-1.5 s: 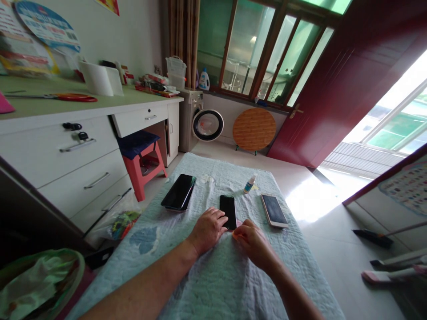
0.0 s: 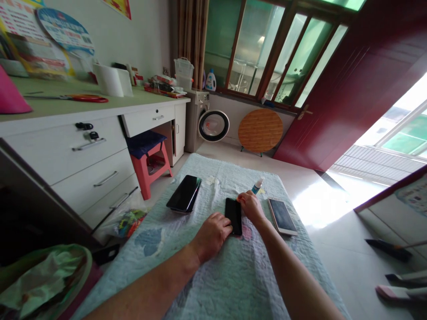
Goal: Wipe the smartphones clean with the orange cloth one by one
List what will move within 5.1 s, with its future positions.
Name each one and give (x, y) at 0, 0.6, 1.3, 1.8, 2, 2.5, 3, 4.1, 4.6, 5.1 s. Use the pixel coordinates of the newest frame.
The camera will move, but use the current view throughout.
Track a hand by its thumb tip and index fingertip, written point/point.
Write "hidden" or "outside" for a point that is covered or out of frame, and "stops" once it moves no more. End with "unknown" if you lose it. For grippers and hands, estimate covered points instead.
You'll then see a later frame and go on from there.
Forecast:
small orange cloth: (240, 199) (226, 196) (226, 196) (226, 196) (226, 197) (240, 200) (238, 223) hidden (256, 217) (252, 219)
left hand: (232, 232)/(232, 234) (236, 251)/(243, 238) (248, 265)/(241, 235) (248, 264)/(241, 237) (248, 263)/(242, 239) (246, 258)/(240, 238) (240, 247)/(242, 242) (232, 236)/(227, 222) (238, 239)/(231, 217) (237, 235)/(231, 225)
right hand: (241, 199)/(237, 200) (228, 196)/(223, 199) (225, 229)/(222, 233) (225, 204)/(221, 208) (227, 196)/(224, 199) (239, 203)/(236, 207) (240, 228)/(237, 236) (249, 219)/(247, 214) (248, 222)/(249, 212) (252, 223)/(253, 220)

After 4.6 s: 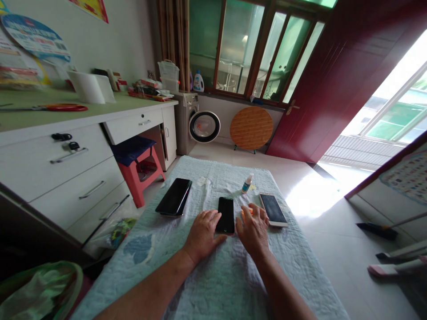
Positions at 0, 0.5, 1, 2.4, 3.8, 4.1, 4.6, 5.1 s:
silver iPhone with black screen: (225, 215) (226, 215) (226, 214) (216, 207) (220, 214) stops
small orange cloth: (247, 212) (244, 215) (242, 213) (233, 216) (230, 219) (230, 219) (222, 216) (221, 218)
left hand: (230, 236)/(222, 215) (229, 232)/(223, 223) (224, 231)/(222, 218) (214, 219)/(209, 199) (218, 233)/(217, 210) (222, 233)/(220, 216) stops
right hand: (240, 218)/(240, 209) (244, 219)/(245, 216) (241, 214)/(239, 213) (229, 215)/(230, 213) (228, 220)/(228, 222) (231, 222)/(227, 220) (223, 220)/(217, 221) (225, 226)/(219, 230)

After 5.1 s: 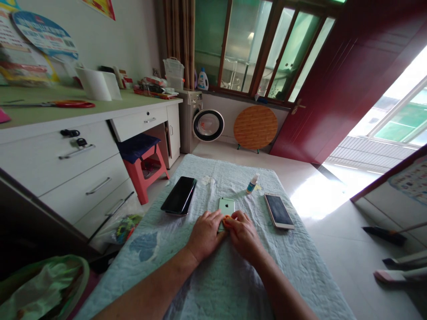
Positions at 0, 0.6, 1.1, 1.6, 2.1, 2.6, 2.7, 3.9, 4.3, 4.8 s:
small orange cloth: (227, 219) (229, 213) (232, 199) (221, 222) (228, 201) (222, 198) (222, 198) (228, 200) (222, 196) (221, 196)
left hand: (225, 232)/(225, 217) (227, 235)/(225, 218) (226, 235)/(225, 220) (227, 234)/(219, 208) (226, 235)/(223, 214) stops
right hand: (230, 226)/(225, 230) (231, 218)/(226, 219) (234, 199)/(229, 202) (225, 224)/(222, 233) (229, 202)/(225, 202) (222, 203)/(217, 202) (222, 202)/(218, 203) (230, 201)/(228, 204) (221, 201)/(218, 203) (220, 201)/(218, 202)

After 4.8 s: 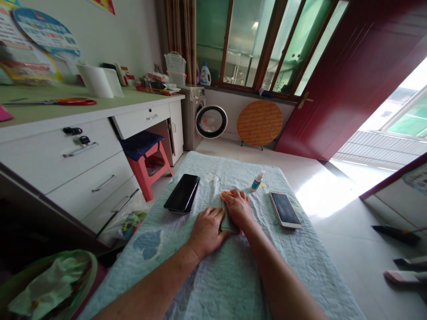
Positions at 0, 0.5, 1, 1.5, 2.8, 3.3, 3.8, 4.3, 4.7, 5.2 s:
small orange cloth: (225, 194) (233, 195) (232, 195) (230, 195) (230, 192) (236, 195) (231, 194) (226, 193) (230, 199) (236, 207)
right hand: (224, 199)/(222, 200) (234, 196)/(232, 197) (233, 196)/(230, 197) (230, 197)/(228, 197) (227, 198)/(224, 194) (236, 195)/(235, 197) (234, 194)/(233, 196) (226, 193)/(226, 195) (234, 194)/(234, 195) (243, 198)/(243, 202)

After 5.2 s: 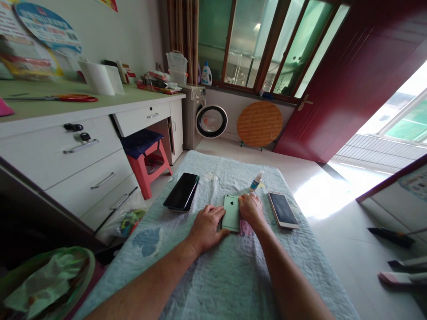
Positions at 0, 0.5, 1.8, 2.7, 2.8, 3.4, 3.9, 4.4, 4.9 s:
small orange cloth: (234, 207) (241, 216) (232, 220) (224, 220) (224, 219) (234, 200) (227, 205) (227, 215) (231, 206)
right hand: (242, 198)/(241, 202) (243, 216)/(241, 222) (237, 220)/(231, 224) (228, 223)/(222, 226) (229, 220)/(223, 222) (235, 205)/(233, 200) (228, 213)/(223, 213) (231, 218)/(224, 220) (234, 208)/(229, 208)

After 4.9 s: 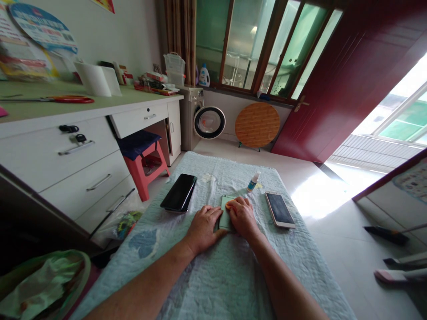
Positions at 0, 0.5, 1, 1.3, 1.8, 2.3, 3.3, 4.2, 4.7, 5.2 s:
small orange cloth: (228, 206) (231, 198) (222, 199) (223, 195) (230, 196) (232, 197) (232, 197) (222, 194) (221, 200) (230, 198)
right hand: (232, 208)/(226, 208) (234, 199)/(228, 199) (223, 203)/(218, 206) (223, 201)/(219, 202) (233, 199)/(228, 200) (234, 200)/(230, 201) (234, 197)/(232, 198) (223, 201)/(218, 197) (222, 204)/(218, 205) (232, 200)/(229, 200)

